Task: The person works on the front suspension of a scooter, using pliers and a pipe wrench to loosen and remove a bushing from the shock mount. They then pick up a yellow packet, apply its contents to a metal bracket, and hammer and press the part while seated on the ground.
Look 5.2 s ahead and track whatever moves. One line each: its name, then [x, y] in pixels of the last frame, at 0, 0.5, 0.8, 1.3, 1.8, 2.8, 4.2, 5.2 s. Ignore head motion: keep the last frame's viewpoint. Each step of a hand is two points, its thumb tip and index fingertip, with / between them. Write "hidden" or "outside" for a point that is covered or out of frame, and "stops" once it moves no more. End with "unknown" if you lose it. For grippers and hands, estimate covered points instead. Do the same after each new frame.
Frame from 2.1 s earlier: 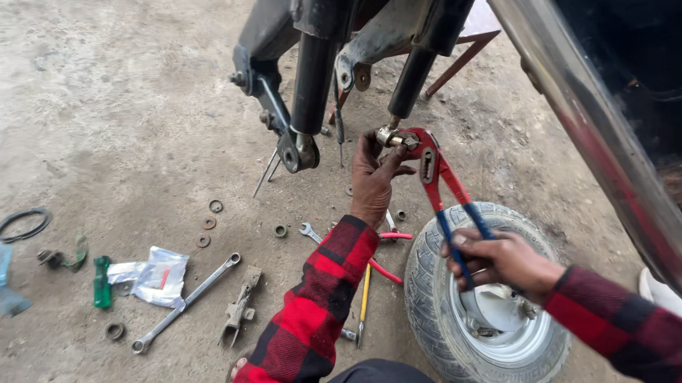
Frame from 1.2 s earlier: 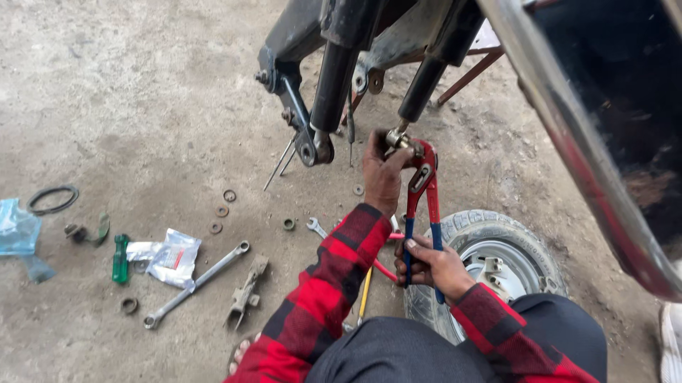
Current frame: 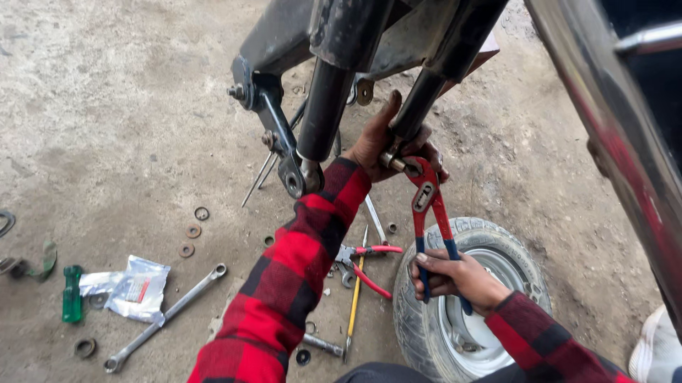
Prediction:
red water pump pliers with blue handles: [430, 218] [430, 211] [426, 209] [424, 191] [420, 196] [409, 176] [397, 181] [415, 193]
small metal bushing with yellow end: [397, 165] [400, 164] [395, 158] [390, 146] [392, 157] [385, 154] [378, 152] [381, 148]
left hand: [389, 90]/[414, 145] [396, 90]/[411, 149] [383, 75]/[423, 135] [368, 65]/[414, 123] [370, 81]/[407, 133] [349, 84]/[398, 128] [350, 81]/[390, 118] [365, 156]/[385, 180]
right hand: [425, 256]/[419, 273] [408, 206]/[411, 219] [401, 190]/[403, 203] [388, 171]/[400, 184] [395, 178]/[408, 191] [397, 171]/[405, 172] [376, 168]/[392, 180] [398, 188]/[389, 184]

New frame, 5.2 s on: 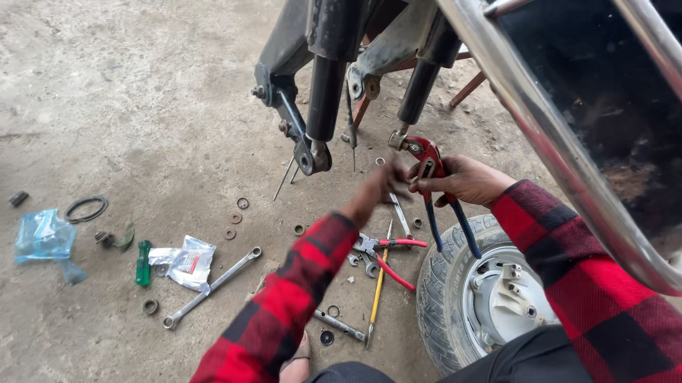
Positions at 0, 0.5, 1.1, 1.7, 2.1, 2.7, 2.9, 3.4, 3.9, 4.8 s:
red water pump pliers with blue handles: [437, 186] [441, 184] [443, 192] [404, 255] [400, 262] [392, 246] [406, 226] [435, 195] [437, 190] [423, 196]
small metal bushing with yellow end: [403, 144] [409, 143] [415, 156] [395, 222] [389, 240] [381, 218] [389, 186] [404, 138] [405, 139] [404, 144]
left hand: [386, 152]/[410, 177] [418, 205]/[416, 199] [403, 167]/[411, 161] [386, 224]/[392, 218] [384, 244]/[390, 233] [411, 250]/[394, 236] [428, 214]/[405, 219] [450, 162]/[439, 160] [405, 148]/[395, 129] [405, 157]/[393, 139]
right hand: [419, 181]/[412, 179] [435, 187]/[426, 176] [447, 199]/[438, 181] [400, 255]/[398, 233] [382, 264]/[384, 248] [368, 260]/[369, 243] [387, 259]/[383, 248] [421, 236]/[411, 235] [431, 233]/[423, 231] [408, 237]/[400, 241]

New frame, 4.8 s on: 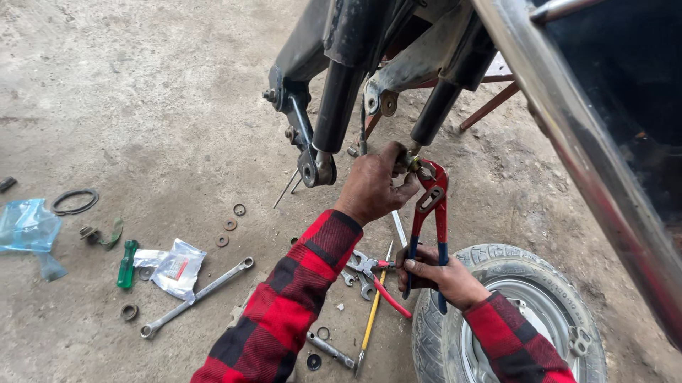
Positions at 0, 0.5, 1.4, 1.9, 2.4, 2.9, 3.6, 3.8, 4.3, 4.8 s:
red water pump pliers with blue handles: [430, 221] [426, 223] [435, 204] [436, 210] [438, 219] [408, 278] [366, 311] stops
small metal bushing with yellow end: [413, 165] [416, 165] [415, 160] [407, 157] [407, 152] hidden hidden hidden hidden hidden
left hand: [413, 179]/[402, 158] [416, 175]/[404, 162] [414, 174]/[400, 161] [418, 170]/[405, 145] [415, 164]/[419, 150] [414, 158]/[417, 158] [402, 102]/[439, 107] [398, 107]/[443, 118] [382, 110]/[412, 122] [415, 82]/[453, 111]
right hand: [409, 261]/[400, 264] [401, 265]/[395, 267] [429, 248]/[424, 239] [428, 257]/[413, 245] [430, 269]/[400, 236] [402, 308]/[397, 292] [471, 101]/[432, 104] [468, 106]/[427, 117] [463, 103]/[423, 129] [467, 100]/[424, 111]

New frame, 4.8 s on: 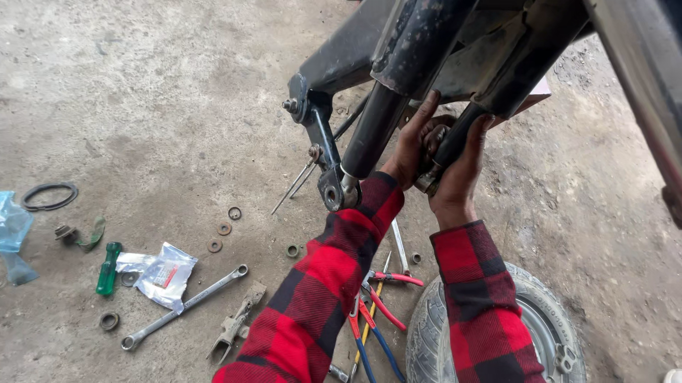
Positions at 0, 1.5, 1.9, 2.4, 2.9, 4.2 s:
red water pump pliers with blue handles: [362, 324] [362, 324] [362, 324] [356, 324] [461, 276] [429, 251]
left hand: [430, 95]/[463, 126] [444, 106]/[454, 161] [439, 115]/[440, 158] [450, 100]/[457, 140] [459, 112]/[458, 141] [445, 112]/[447, 141]
right hand: [486, 120]/[437, 125] [499, 207]/[480, 212] [422, 220]/[418, 220] [347, 336]/[365, 319] [426, 256]/[458, 225] [403, 245]/[408, 219]

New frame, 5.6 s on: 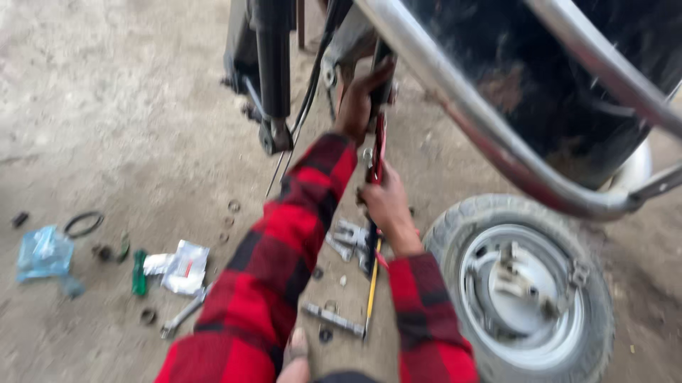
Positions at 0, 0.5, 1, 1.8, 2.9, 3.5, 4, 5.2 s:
red water pump pliers with blue handles: [375, 179] [374, 180] [409, 211] [355, 190] [345, 166] [334, 162] [337, 164] [347, 265]
left hand: [389, 61]/[398, 85] [390, 63]/[396, 88] [385, 65]/[392, 99] [327, 201]/[327, 194] [350, 252]/[304, 165] [332, 215]/[296, 152] [340, 226]/[301, 153] [401, 73]/[405, 84]
right hand: [369, 184]/[368, 169] [364, 185]/[366, 176] [392, 199]/[395, 200] [364, 199]/[358, 193] [363, 167]/[355, 167] [334, 162]/[332, 151] [347, 159]/[333, 139] [338, 264]/[332, 268]

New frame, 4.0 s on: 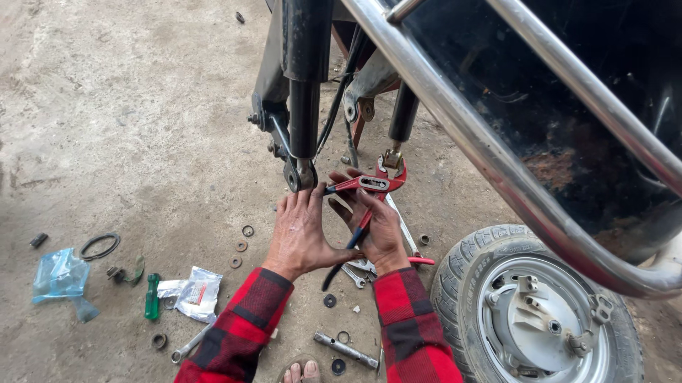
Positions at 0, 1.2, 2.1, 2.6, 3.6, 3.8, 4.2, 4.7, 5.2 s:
red water pump pliers with blue handles: [360, 202] [364, 298] [451, 230] [435, 223] [392, 221] [410, 236] [361, 293] stops
left hand: [355, 255]/[317, 182] [417, 106]/[420, 116] [413, 111]/[417, 124] [414, 111]/[425, 113] [416, 106]/[414, 127] [422, 109]/[424, 126] [419, 107]/[423, 121] [395, 163]/[385, 163] [387, 163]/[387, 151]
right hand: [363, 189]/[349, 169] [350, 292]/[344, 295] [429, 232]/[428, 213] [411, 231]/[409, 213] [371, 224]/[378, 210] [387, 240]/[392, 227] [410, 210]/[399, 208] [404, 158]/[391, 152] [397, 162]/[396, 151]

